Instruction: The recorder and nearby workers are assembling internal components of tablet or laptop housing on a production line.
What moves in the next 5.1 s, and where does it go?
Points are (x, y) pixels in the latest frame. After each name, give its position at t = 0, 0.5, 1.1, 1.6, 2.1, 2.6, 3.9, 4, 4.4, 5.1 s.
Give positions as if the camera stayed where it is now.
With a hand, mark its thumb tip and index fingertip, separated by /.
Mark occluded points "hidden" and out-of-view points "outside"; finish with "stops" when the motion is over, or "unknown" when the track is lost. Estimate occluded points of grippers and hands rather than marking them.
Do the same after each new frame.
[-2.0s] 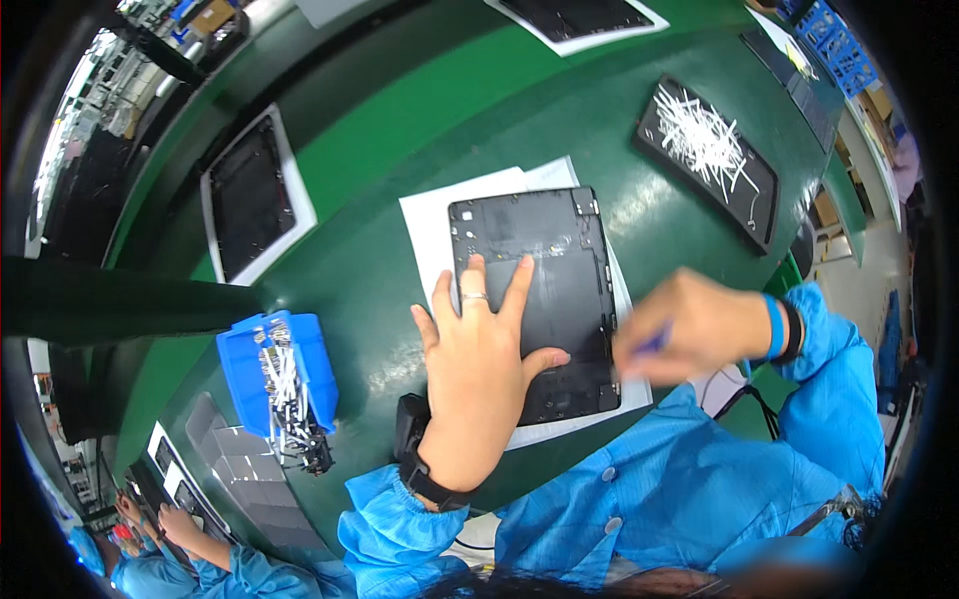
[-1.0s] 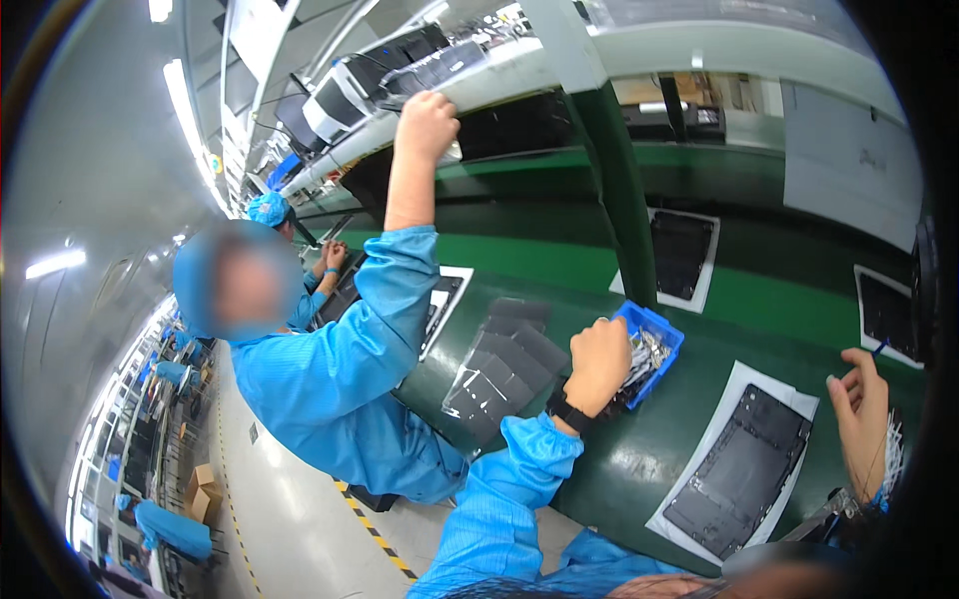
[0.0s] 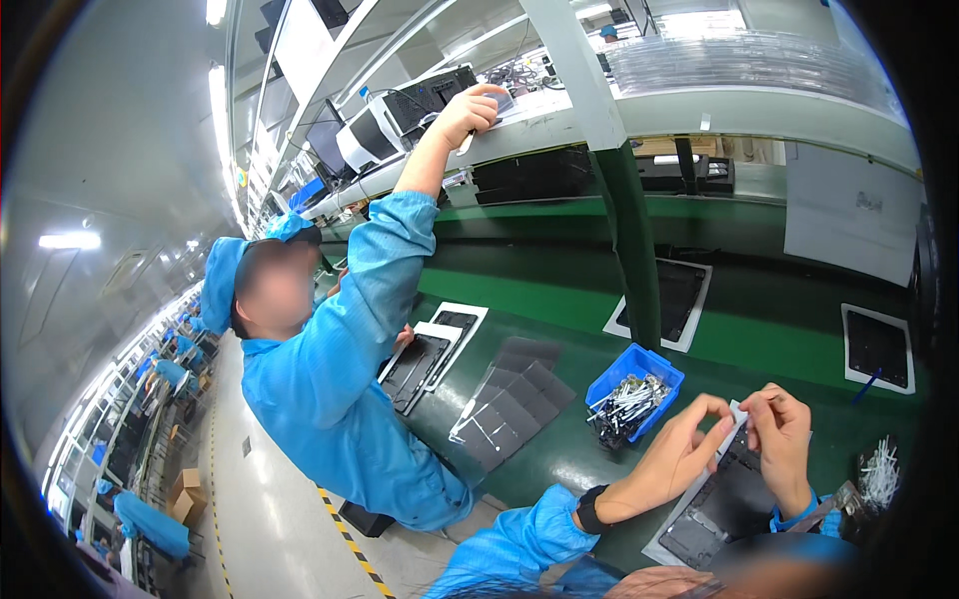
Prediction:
thin flex cable: (739, 412) hidden hidden hidden hidden hidden (728, 429) (733, 438) (736, 491) (693, 510)
left hand: (728, 429)/(727, 417) (792, 403)/(793, 395) (788, 386)/(788, 384) (788, 386)/(790, 378) (785, 398)/(791, 383) (786, 395)/(791, 379) (729, 421)/(734, 413) (731, 435)/(737, 423) (735, 472)/(747, 449) (696, 515)/(693, 501)
right hand: (747, 403)/(737, 414) (779, 412)/(773, 423) (803, 396)/(799, 398) (804, 393)/(799, 396) (804, 397)/(795, 395) (804, 393)/(797, 383) unknown

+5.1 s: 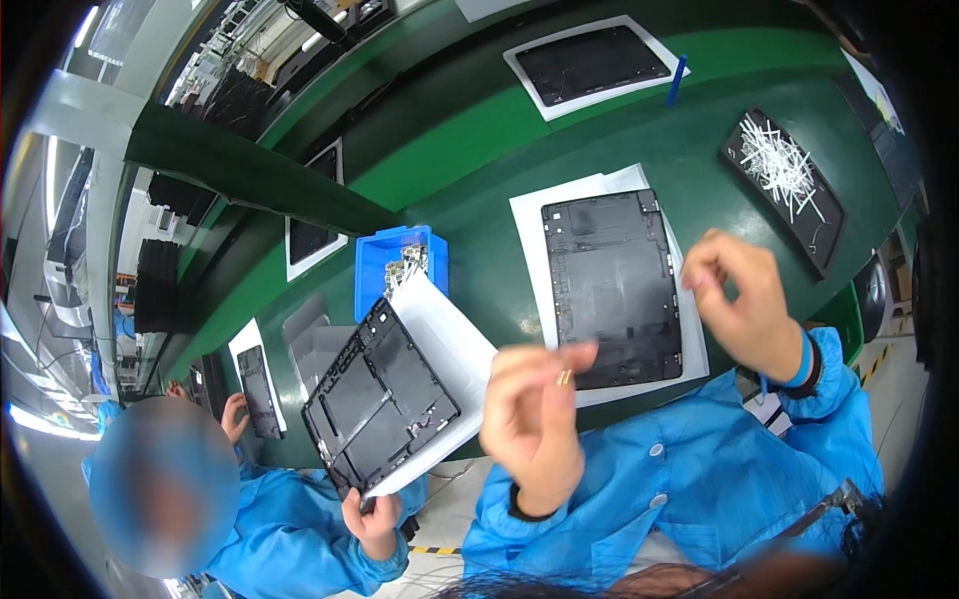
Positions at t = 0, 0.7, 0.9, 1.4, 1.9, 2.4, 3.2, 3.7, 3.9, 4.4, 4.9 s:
thin flex cable: (565, 377) (605, 338) (615, 328) (635, 307) (686, 246) (676, 257) (612, 245) (587, 242) (587, 243) (603, 242) (616, 242)
black tablet housing on white sheet: (379, 401) (486, 398) (732, 155) (825, 157) (830, 167) stops
left hand: (573, 381)/(556, 367) (519, 476)/(521, 457) (555, 409)/(551, 389) (590, 276)/(594, 252) (632, 262)/(630, 254) (647, 281)/(644, 268) (584, 269)/(594, 249) (560, 286)/(554, 249) (579, 306)/(577, 260) (570, 307)/(580, 252) (581, 290)/(583, 245)
right hand: (692, 276)/(691, 277) (533, 364)/(515, 283) (816, 185)/(807, 139) (856, 195)/(857, 185) (829, 227)/(830, 217) (702, 265)/(700, 248) (633, 245)/(632, 238) (603, 237)/(613, 246) (606, 239)/(614, 245) (630, 240)/(638, 246) (647, 236)/(661, 247)

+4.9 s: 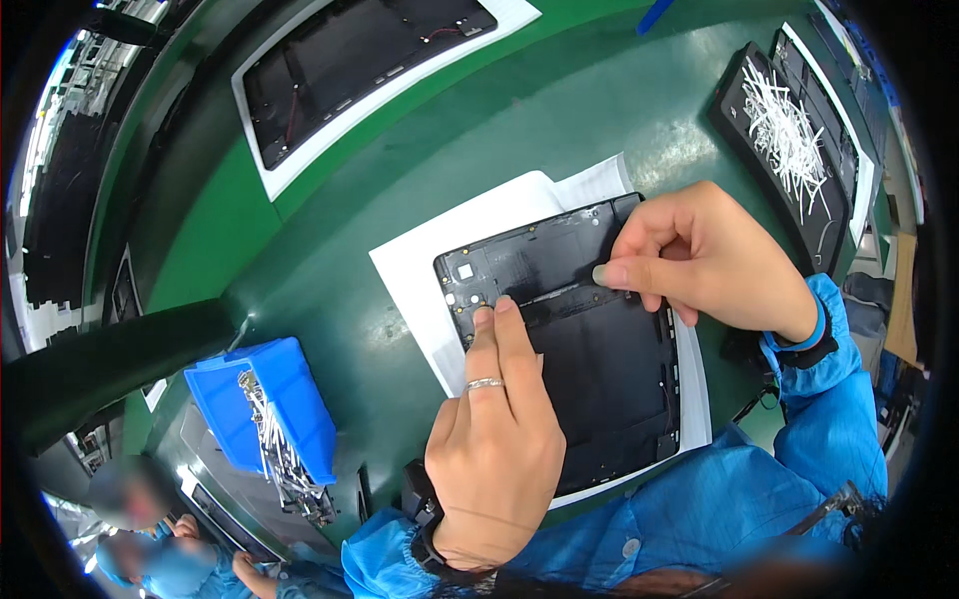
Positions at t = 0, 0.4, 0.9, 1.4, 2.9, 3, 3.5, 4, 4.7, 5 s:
black tablet housing on white sheet: (577, 347) (577, 347) (577, 347) (577, 347) (567, 215) (565, 205) (565, 209) (486, 133) outside outside
black tablet housing on white sheet: (360, 63) (360, 63) (360, 63) (360, 63) (315, 76) (311, 77) (310, 42) (147, 111) (425, 385) (552, 336)
left hand: (508, 372)/(499, 310) (495, 383)/(511, 305) (492, 391)/(520, 313) (554, 365)/(530, 306) (267, 173)/(256, 184) (265, 176)/(266, 182) (247, 114)/(261, 118) (109, 259)/(121, 234) (409, 527)/(400, 490) (508, 491)/(479, 434)
right hand: (611, 280)/(631, 289) (615, 281)/(638, 283) (619, 286)/(641, 286) (622, 276)/(657, 274) (585, 86)/(582, 46) (594, 74)/(601, 25) (653, 198)/(666, 189) (550, 103)/(557, 72) outside (550, 103)/(527, 80)

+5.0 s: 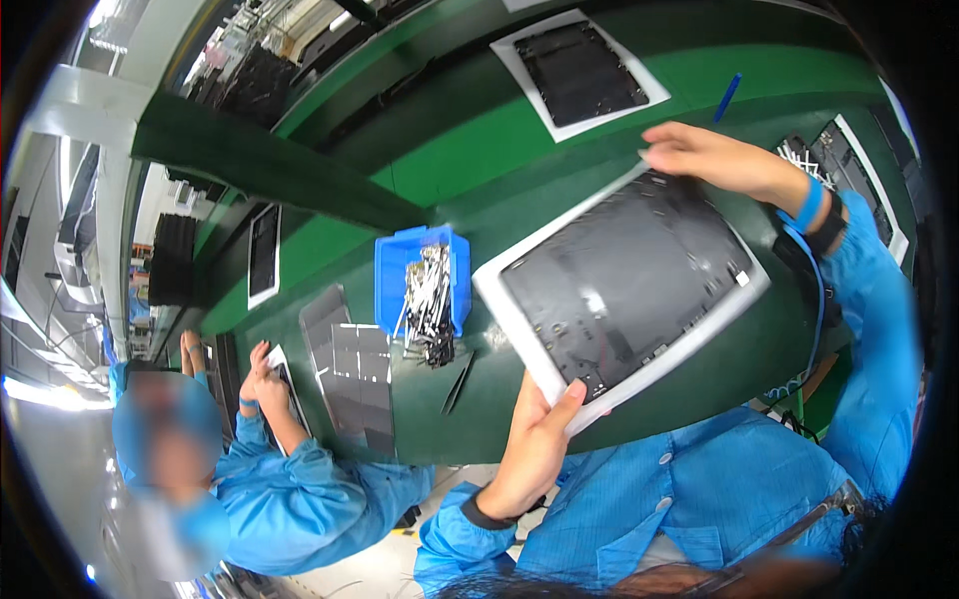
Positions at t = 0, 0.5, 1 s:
black tablet housing on white sheet: (626, 285) (664, 306) (682, 312)
left hand: (574, 382)/(565, 344) (549, 348)/(533, 306) (486, 378)/(483, 354)
right hand: (645, 156)/(641, 145) (741, 310)/(733, 298) (716, 350)/(720, 296)

